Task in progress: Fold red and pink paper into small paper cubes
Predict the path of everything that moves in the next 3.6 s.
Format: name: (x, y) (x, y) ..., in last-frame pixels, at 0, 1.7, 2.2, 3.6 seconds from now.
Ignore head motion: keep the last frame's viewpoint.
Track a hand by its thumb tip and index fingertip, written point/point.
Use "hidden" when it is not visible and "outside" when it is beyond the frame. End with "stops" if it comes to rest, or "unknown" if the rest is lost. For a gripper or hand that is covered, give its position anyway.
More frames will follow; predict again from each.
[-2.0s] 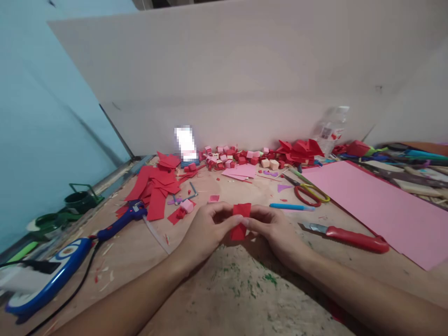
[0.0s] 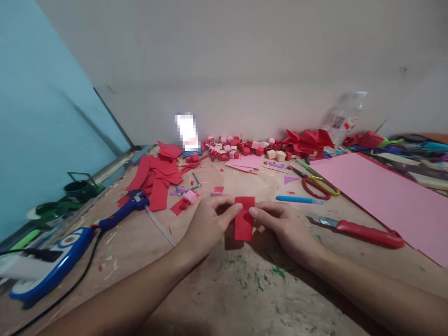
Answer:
folded red paper piece: (244, 218) (203, 248) stops
blue and white power strip with plugs: (53, 263) outside outside (14, 288)
right hand: (246, 209)/(247, 224) outside/(17, 293) outside/(28, 282) outside

